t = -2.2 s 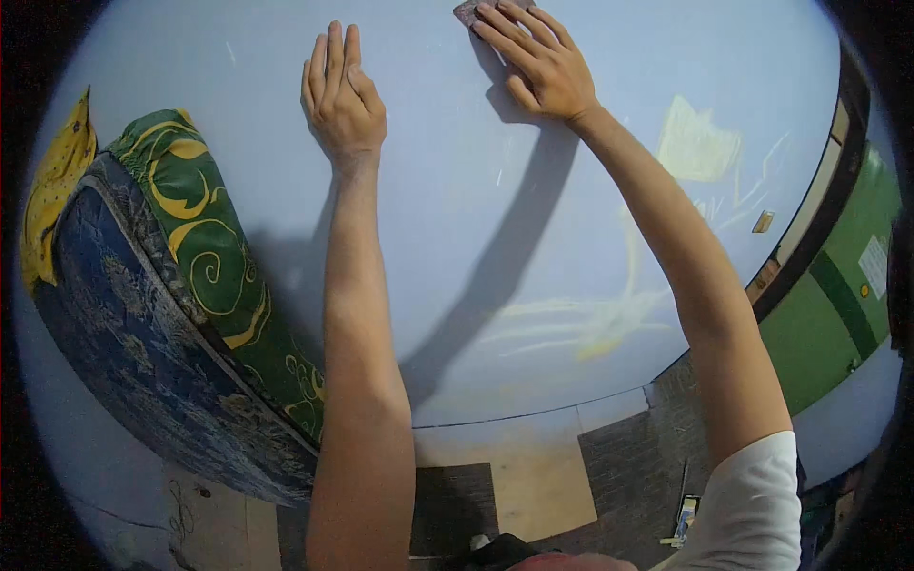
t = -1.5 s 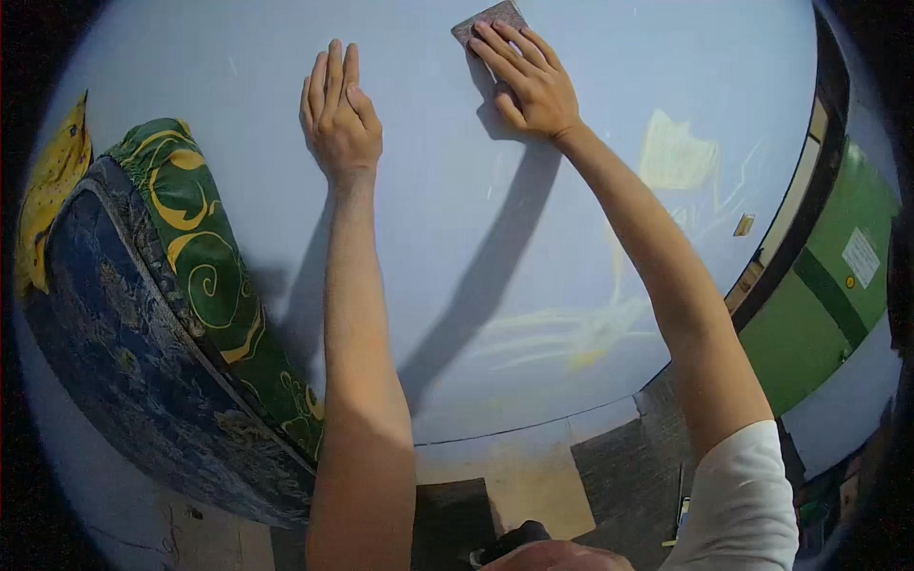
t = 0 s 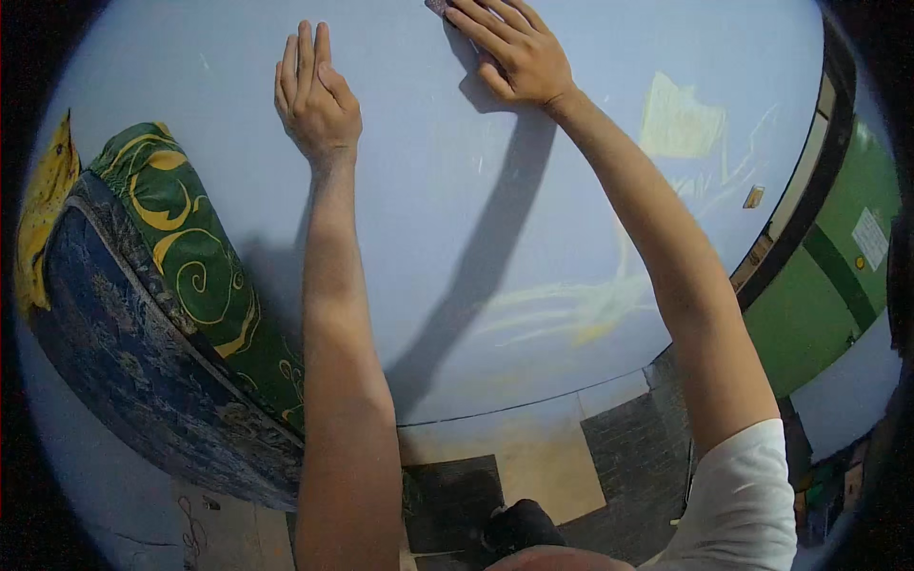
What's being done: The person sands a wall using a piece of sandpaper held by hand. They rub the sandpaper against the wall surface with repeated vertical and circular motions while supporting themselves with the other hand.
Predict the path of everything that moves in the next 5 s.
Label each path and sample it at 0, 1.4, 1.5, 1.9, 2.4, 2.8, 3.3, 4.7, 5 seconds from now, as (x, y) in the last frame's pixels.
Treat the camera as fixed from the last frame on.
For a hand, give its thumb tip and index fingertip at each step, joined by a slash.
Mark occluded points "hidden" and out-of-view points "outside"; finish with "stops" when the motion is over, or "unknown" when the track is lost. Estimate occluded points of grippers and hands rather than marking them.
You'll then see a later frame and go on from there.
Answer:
gray-purple sandpaper piece: (444, 6) outside outside (476, 1) (464, 0) outside (475, 0) outside (442, 14)

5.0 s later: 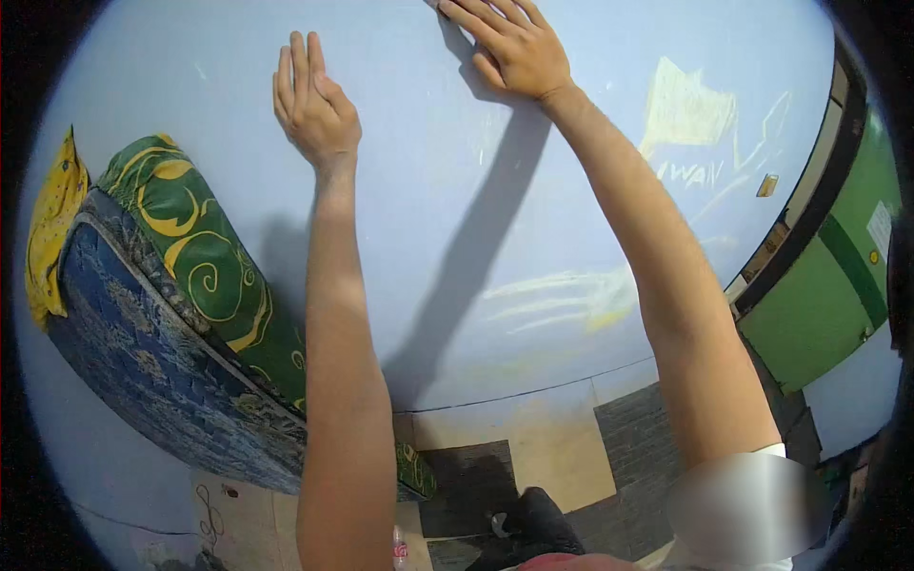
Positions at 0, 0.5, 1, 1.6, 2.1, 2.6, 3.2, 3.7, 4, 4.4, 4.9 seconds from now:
gray-purple sandpaper piece: (436, 3) outside outside outside (466, 2) (474, 1) outside (471, 9) (470, 15) (470, 5) (463, 16)
left hand: (322, 70)/(318, 29) (318, 71)/(316, 30) (324, 70)/(325, 29) (323, 69)/(321, 27) (361, 70)/(333, 30) (361, 198)/(365, 136) (322, 120)/(317, 73) (312, 122)/(312, 80) (321, 135)/(300, 81) (299, 122)/(298, 80) (291, 127)/(278, 87)
right hand: (482, 47)/outside (479, 48)/outside (492, 55)/(455, 7) (492, 52)/outside (498, 56)/(469, 3) (485, 62)/(454, 9) (496, 64)/(468, 14) (488, 74)/(457, 27) (492, 76)/(453, 32) (496, 77)/(448, 29) (502, 73)/(455, 24)

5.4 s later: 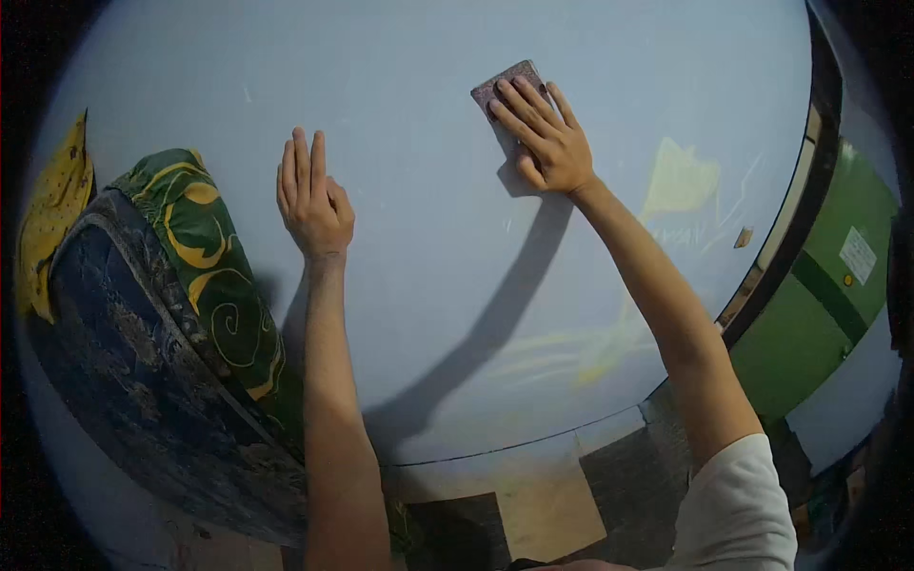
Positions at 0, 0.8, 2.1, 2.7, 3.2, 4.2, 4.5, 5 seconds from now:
gray-purple sandpaper piece: (508, 90) (503, 89) (535, 84) (495, 66) (525, 105) (479, 81) (476, 85) (446, 76)
left hand: (326, 177)/(321, 132) (317, 180)/(309, 134) (514, 122)/(531, 70) (505, 131)/(512, 74) (511, 148)/(527, 95) (492, 129)/(508, 79) (485, 129)/(510, 82) (479, 125)/(491, 74)
right hand: (527, 147)/(498, 97) (518, 145)/(493, 93) (581, 172)/(569, 118) stops

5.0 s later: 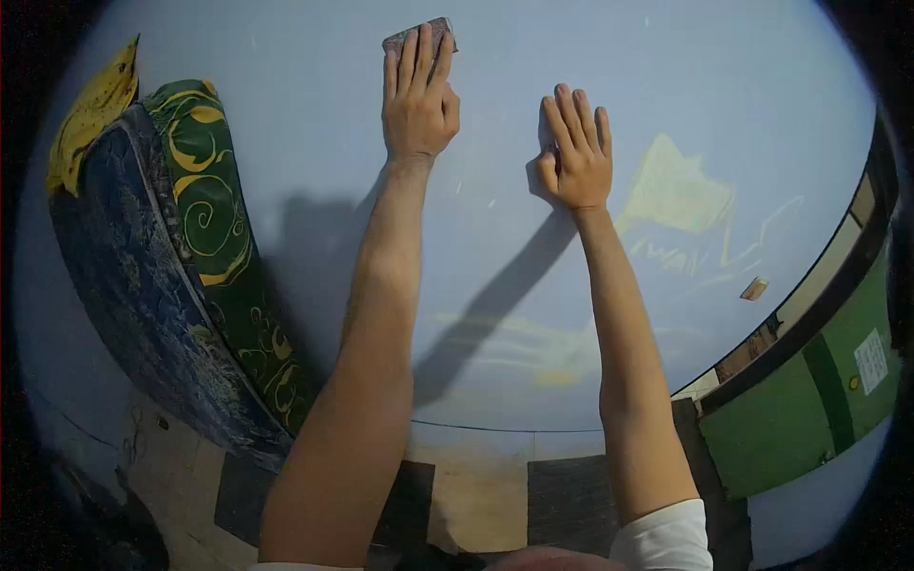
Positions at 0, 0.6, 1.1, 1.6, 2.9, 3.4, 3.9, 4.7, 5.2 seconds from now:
gray-purple sandpaper piece: (420, 41) (462, 55) (451, 53) (447, 54) (467, 60) (478, 67) hidden hidden hidden
left hand: (450, 89)/(462, 42) (470, 102)/(478, 48) (459, 99)/(465, 45) (456, 95)/(461, 42) (470, 110)/(488, 62) (469, 111)/(497, 70) (460, 102)/(463, 49) (464, 106)/(467, 49) (448, 99)/(443, 42)

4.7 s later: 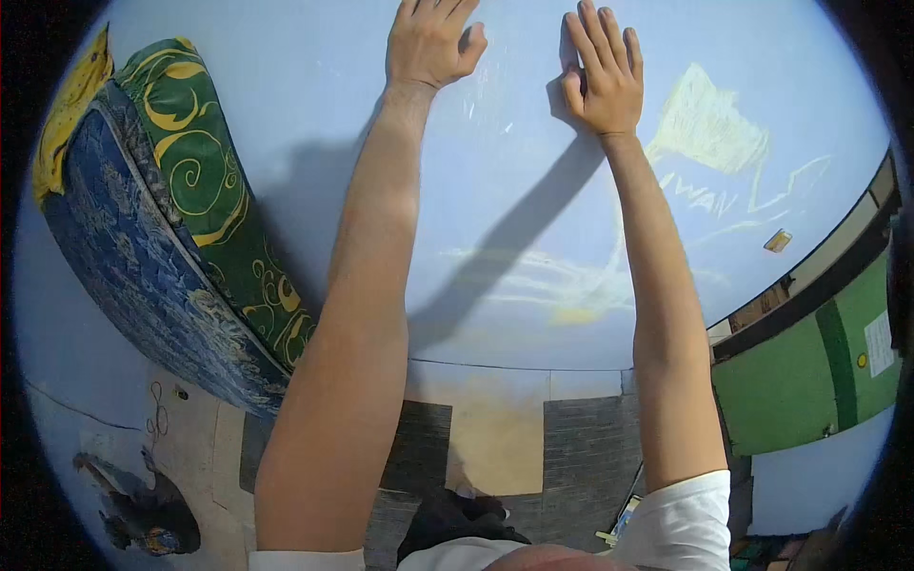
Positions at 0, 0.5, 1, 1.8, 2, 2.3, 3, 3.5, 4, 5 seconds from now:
gray-purple sandpaper piece: hidden hidden outside outside outside outside outside outside outside (490, 31)
left hand: (468, 21)/outside (448, 15)/outside (454, 19)/outside (460, 20)/outside (454, 18)/outside (457, 16)/outside (454, 19)/outside (460, 23)/outside (455, 24)/outside (469, 72)/(513, 46)

